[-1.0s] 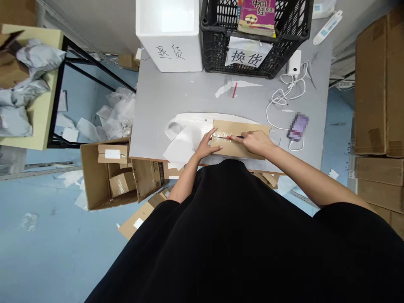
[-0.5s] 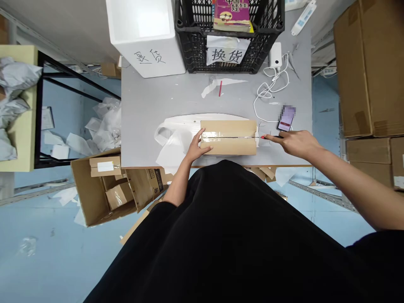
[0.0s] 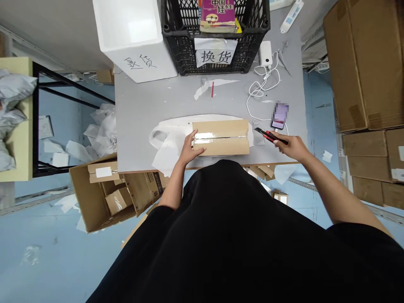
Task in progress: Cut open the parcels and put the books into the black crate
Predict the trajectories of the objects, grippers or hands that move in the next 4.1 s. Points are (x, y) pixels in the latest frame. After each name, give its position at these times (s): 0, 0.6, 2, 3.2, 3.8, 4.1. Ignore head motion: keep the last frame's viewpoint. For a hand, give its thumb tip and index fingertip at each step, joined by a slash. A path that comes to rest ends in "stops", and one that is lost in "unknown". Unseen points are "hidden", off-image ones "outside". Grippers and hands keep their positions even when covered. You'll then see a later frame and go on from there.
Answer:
red and black utility knife: (269, 138) (287, 140) (287, 155) (262, 149) (254, 151) (254, 151)
left hand: (205, 148)/(197, 131) (244, 155)/(238, 131) unknown

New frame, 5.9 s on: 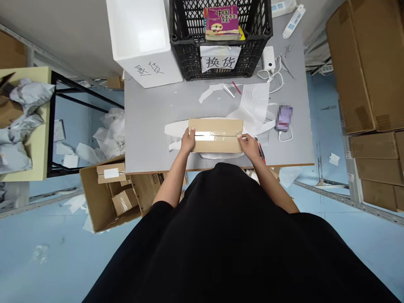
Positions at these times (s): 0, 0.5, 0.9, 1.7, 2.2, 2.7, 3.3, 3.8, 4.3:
red and black utility knife: (261, 151) (262, 150) (258, 150) (263, 142) (262, 145) (261, 151) (259, 155) (250, 153) (253, 156)
left hand: (194, 127)/(195, 127) (211, 137)/(203, 127) (231, 143)/(227, 132) (231, 152)/(224, 131) (232, 153)/(224, 131) (233, 152)/(224, 130) (232, 151)/(223, 134) (233, 151)/(224, 136) (230, 150)/(229, 139)
right hand: (239, 137)/(240, 139) (256, 155)/(262, 151) (252, 154)/(255, 148) (250, 142)/(249, 133) (251, 145)/(248, 137) (252, 153)/(249, 144) (254, 155)/(254, 148) (249, 152)/(250, 147) (241, 125)/(240, 116)

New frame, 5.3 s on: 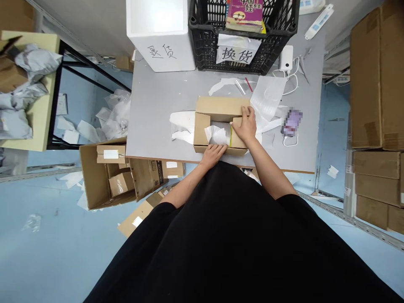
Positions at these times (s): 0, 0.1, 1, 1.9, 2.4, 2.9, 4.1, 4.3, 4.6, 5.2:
small yellow and blue books: (230, 136) (230, 136) (230, 136) (230, 136) (230, 136) (220, 129) (220, 121) (220, 113) (218, 106) (192, 100)
white foam wrap: (218, 135) (218, 135) (218, 135) (218, 135) (218, 135) (218, 134) (217, 135) (218, 132) (219, 125) (195, 121)
left hand: (221, 153)/(227, 147) (221, 150)/(225, 148) (210, 135)/(201, 116) (198, 132)/(196, 128) (197, 128)/(197, 121) (212, 135)/(209, 123) (217, 131)/(214, 126) (218, 129)/(212, 126) (216, 126)/(207, 124) (186, 113)/(182, 109)
right hand: (232, 121)/(242, 107) (229, 125)/(240, 110) (262, 118)/(262, 118) (246, 126)/(244, 128) (250, 127)/(247, 121) (224, 135)/(227, 124) (228, 132)/(229, 126) (231, 131)/(232, 125) (237, 125)/(234, 123) (245, 114)/(256, 103)

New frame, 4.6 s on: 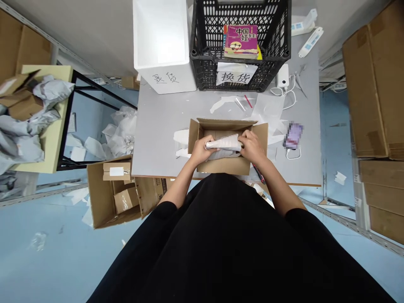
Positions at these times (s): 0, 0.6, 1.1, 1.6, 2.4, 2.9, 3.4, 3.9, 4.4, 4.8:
small brown cardboard box: (226, 146) (230, 150) (227, 145) (254, 140) (286, 220) (266, 226) (266, 226) hidden hidden hidden
small yellow and blue books: (223, 146) (205, 142) (188, 138) (205, 125) (291, 186) (286, 203) (272, 186) (231, 162) (220, 156) (216, 151)
white foam wrap: (222, 147) (199, 148) (187, 148) (203, 138) (279, 191) (277, 205) (263, 192) (229, 172) (222, 166) (218, 165)
left hand: (220, 150)/(211, 148) (191, 142)/(187, 136) (173, 144)/(179, 143) (191, 133)/(196, 133) (278, 178)/(276, 178) (279, 195)/(276, 192) (257, 184)/(259, 182) (225, 171)/(225, 163) (220, 163)/(215, 159) (215, 160)/(210, 155)
right hand: (240, 146)/(237, 144) (247, 136)/(257, 125) (250, 152)/(255, 143) (276, 163)/(282, 155) (293, 260)/(300, 258) (283, 249)/(283, 247) (273, 196)/(279, 192) (237, 166)/(239, 159) (229, 165)/(231, 158) (221, 165)/(224, 157)

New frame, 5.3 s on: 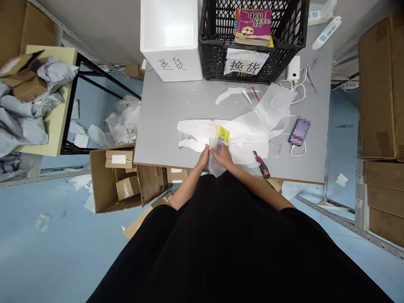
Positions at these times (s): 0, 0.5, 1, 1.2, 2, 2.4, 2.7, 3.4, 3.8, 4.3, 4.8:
small yellow and blue books: (220, 141) (224, 144) (225, 148) (224, 149) (232, 145) (222, 146) (218, 151) (218, 150) (221, 144) (228, 146) (223, 148)
white foam wrap: (217, 160) (223, 160) (224, 159) (223, 158) (228, 158) (220, 163) (219, 161) (219, 161) (221, 158) (236, 161) (225, 162)
left hand: (210, 144)/(216, 147) (222, 149)/(225, 151) (214, 155)/(212, 153) (210, 152)/(210, 155) (224, 151)/(223, 145) (220, 148)/(218, 150) (212, 151)/(209, 151) (215, 155)/(210, 151) (219, 151)/(216, 148) (227, 148)/(227, 145) (217, 152)/(211, 150)
right hand: (212, 149)/(218, 144) (229, 149)/(229, 145) (232, 152)/(232, 149) (231, 154)/(234, 151) (234, 152)/(238, 147) (219, 152)/(221, 148) (230, 156)/(228, 151) (223, 156)/(224, 155) (223, 153)/(224, 149) (221, 158)/(226, 152) (233, 156)/(235, 154)

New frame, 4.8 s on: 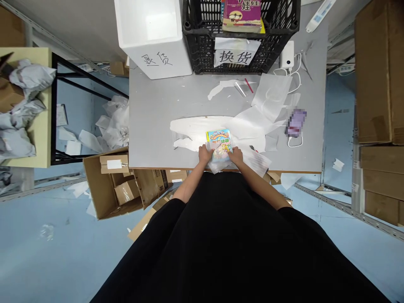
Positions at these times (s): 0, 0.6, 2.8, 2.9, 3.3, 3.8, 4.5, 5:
small yellow and blue books: (219, 145) (219, 145) (220, 150) (220, 150) (220, 149) (220, 149) (232, 150) (227, 156)
white foam wrap: (222, 160) (217, 159) (261, 163) stops
left hand: (213, 150)/(208, 147) (203, 150)/(200, 144) unknown
right hand: (230, 152)/(231, 150) (228, 152)/(231, 150) (225, 158)/(225, 156) (227, 157)/(228, 154) (228, 156)/(231, 152) (228, 151)/(227, 150) (222, 159)/(223, 157) (233, 159)/(238, 154)

